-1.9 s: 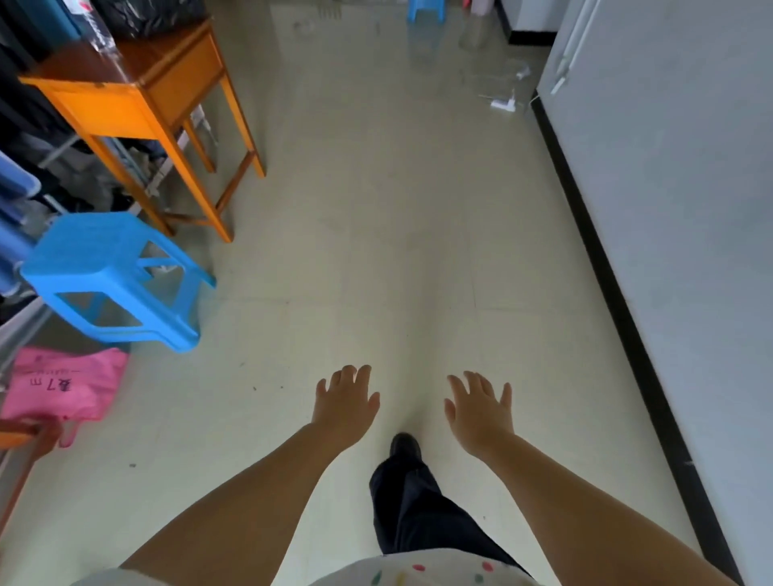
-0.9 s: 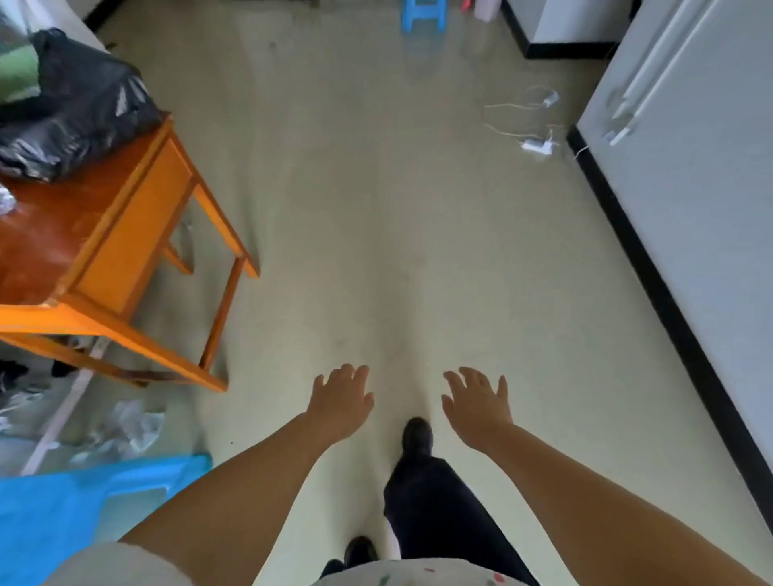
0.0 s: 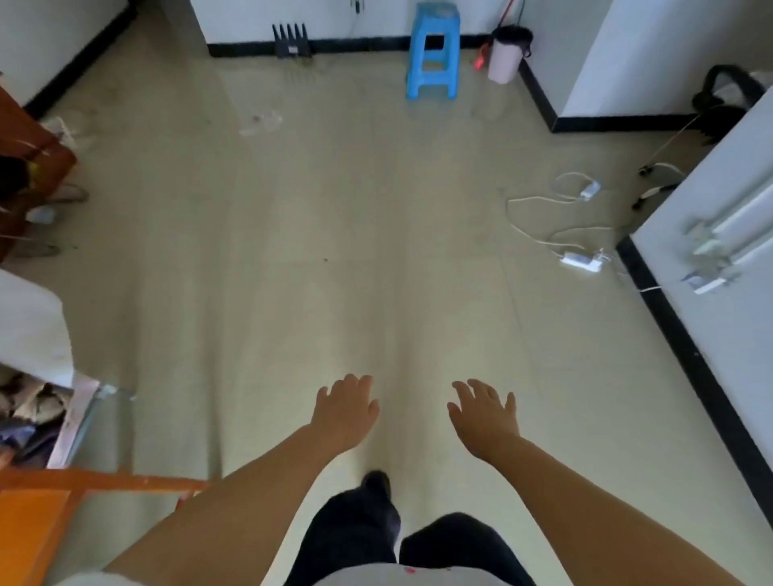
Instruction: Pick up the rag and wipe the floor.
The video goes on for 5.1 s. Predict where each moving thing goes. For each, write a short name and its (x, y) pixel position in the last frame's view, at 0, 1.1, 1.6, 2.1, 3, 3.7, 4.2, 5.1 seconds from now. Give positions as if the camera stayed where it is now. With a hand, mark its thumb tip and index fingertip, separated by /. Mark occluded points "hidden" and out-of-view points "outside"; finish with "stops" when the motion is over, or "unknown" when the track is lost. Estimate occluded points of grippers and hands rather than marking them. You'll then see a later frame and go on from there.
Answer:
small pale lilac rag: (442, 12) (442, 12) (442, 12) (442, 12) (442, 12) (442, 14) outside (435, 6)
left hand: (373, 393)/(369, 375) (394, 74)/(390, 72) (426, 25)/(422, 26) outside outside (430, 18)/(429, 19) outside (469, 5)/(464, 13)
right hand: (453, 398)/(455, 376) (440, 74)/(442, 74) (462, 27)/(463, 28) outside outside (448, 15)/(444, 13) outside (439, 1)/(431, 5)

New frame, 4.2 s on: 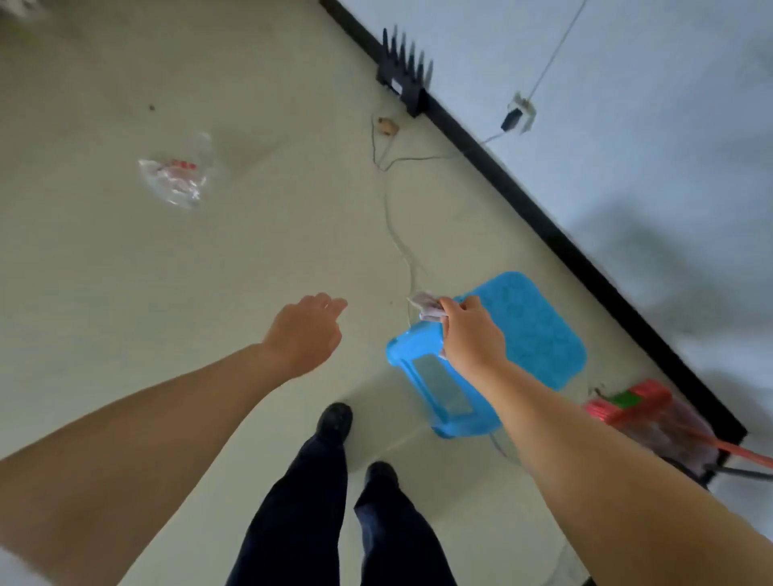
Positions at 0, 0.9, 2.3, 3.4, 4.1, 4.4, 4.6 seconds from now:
small pale lilac rag: (429, 307) outside hidden hidden outside outside outside
left hand: (336, 321)/(343, 294) outside unknown
right hand: (444, 333)/(440, 305) outside unknown

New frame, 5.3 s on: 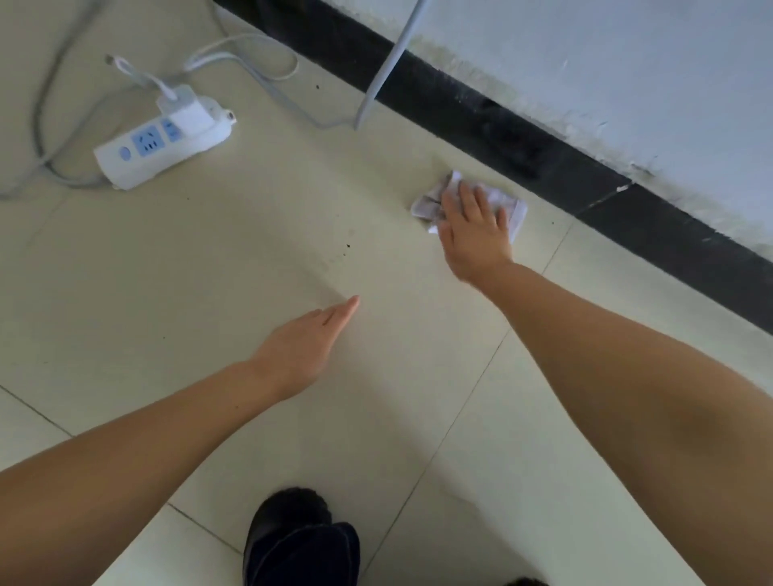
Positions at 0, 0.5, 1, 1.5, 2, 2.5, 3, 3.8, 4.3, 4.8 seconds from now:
small pale lilac rag: (469, 207) (497, 306) (473, 425) (401, 401) (626, 497) (690, 525) (503, 298) (537, 246) (532, 352) (755, 563)
left hand: (316, 337)/(353, 286) (419, 327)/(434, 299) (430, 328)/(432, 295) (423, 327)/(431, 290) (440, 321)/(440, 282) (446, 331)/(442, 279) (441, 355)/(440, 281) (445, 357)/(440, 280) (450, 355)/(440, 281) (442, 334)/(438, 280)
right hand: (443, 218)/(448, 184) (489, 329)/(480, 294) (457, 456)/(450, 415) (376, 419)/(380, 376) (600, 474)/(625, 468) (660, 513)/(692, 500) (475, 311)/(487, 272) (511, 257)/(526, 215) (498, 354)/(524, 322) (720, 530)/(743, 526)

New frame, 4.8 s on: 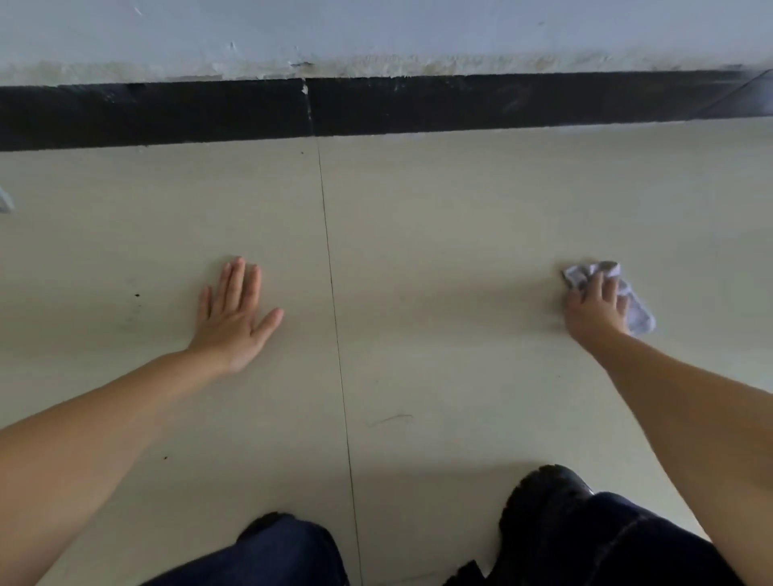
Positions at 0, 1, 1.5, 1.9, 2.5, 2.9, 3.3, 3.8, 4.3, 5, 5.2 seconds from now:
small pale lilac rag: (608, 292) (433, 363) (644, 325) (374, 342) (486, 304) (462, 163) (498, 393) (528, 234) (554, 170) (623, 210) (559, 161)
left hand: (283, 307)/(252, 266) (395, 262)/(395, 239) (373, 265)/(401, 236) (374, 250)/(393, 229) (373, 300)/(378, 252) (418, 319)/(394, 284) (428, 313)/(407, 274) (465, 304)/(455, 263) (477, 323)/(471, 267) (530, 323)/(512, 268) (532, 326)/(513, 271)
right hand: (574, 289)/(591, 274) (422, 398)/(412, 344) (608, 326)/(635, 307) (372, 380)/(347, 325) (488, 342)/(458, 308) (461, 179)/(441, 148) (527, 412)/(486, 403) (533, 267)/(509, 232) (550, 190)/(539, 151) (617, 231)/(609, 197) (547, 178)/(543, 149)

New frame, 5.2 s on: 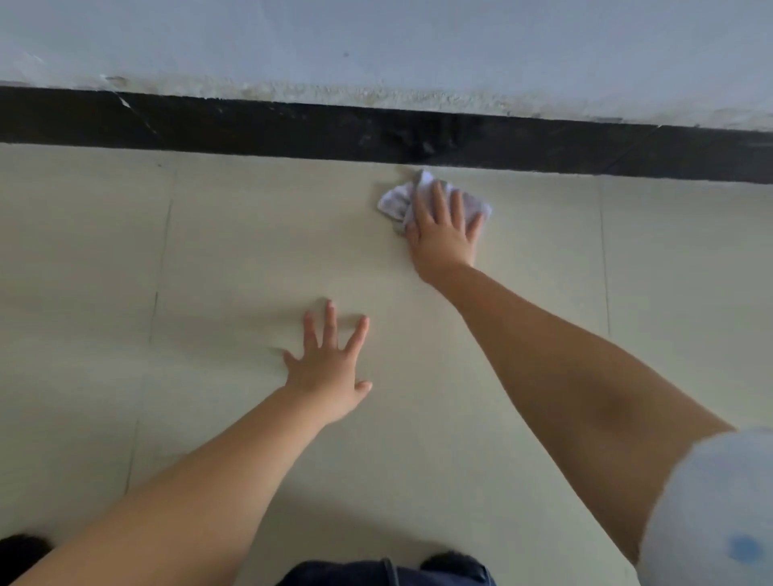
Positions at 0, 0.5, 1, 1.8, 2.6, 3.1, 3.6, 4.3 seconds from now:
small pale lilac rag: (432, 203) (626, 230) (565, 298) (682, 442) (621, 340) (347, 469) (492, 315) (555, 242)
left hand: (370, 378)/(364, 313) (365, 372)/(365, 313) (335, 365)/(338, 306) (347, 367)/(354, 321) (319, 374)/(324, 337) (313, 338)/(318, 295) (368, 347)/(375, 316) (384, 340)/(386, 288)
right hand: (415, 219)/(420, 188) (599, 240)/(622, 217) (553, 320)/(563, 286) (648, 435)/(676, 421) (581, 325)/(612, 317) (363, 494)/(341, 462) (468, 344)/(481, 307) (522, 251)/(546, 223)

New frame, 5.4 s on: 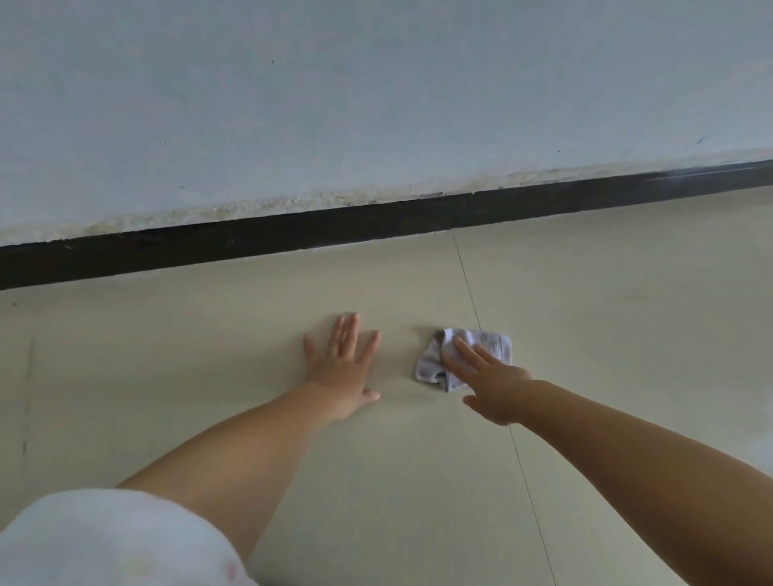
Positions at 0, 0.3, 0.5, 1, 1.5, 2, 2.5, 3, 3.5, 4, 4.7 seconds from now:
small pale lilac rag: (461, 358) (456, 361) (452, 365) (444, 399) (431, 345) (484, 261) (499, 284) (428, 309) (511, 296) (657, 319) (661, 358)
left hand: (376, 388)/(374, 328) (379, 388)/(378, 329) (379, 388)/(376, 327) (397, 369)/(381, 330) (395, 393)/(373, 359) (453, 394)/(420, 356) (468, 406)/(419, 362) (467, 405)/(419, 361) (455, 413)/(419, 361) (427, 429)/(414, 367) (471, 420)/(463, 370)
right hand: (463, 395)/(445, 344) (440, 392)/(441, 349) (443, 396)/(437, 350) (466, 442)/(430, 403) (452, 379)/(418, 353) (490, 282)/(480, 245) (500, 308)/(479, 281) (434, 325)/(411, 298) (506, 319)/(499, 287) (633, 327)/(643, 306) (637, 373)/(642, 353)

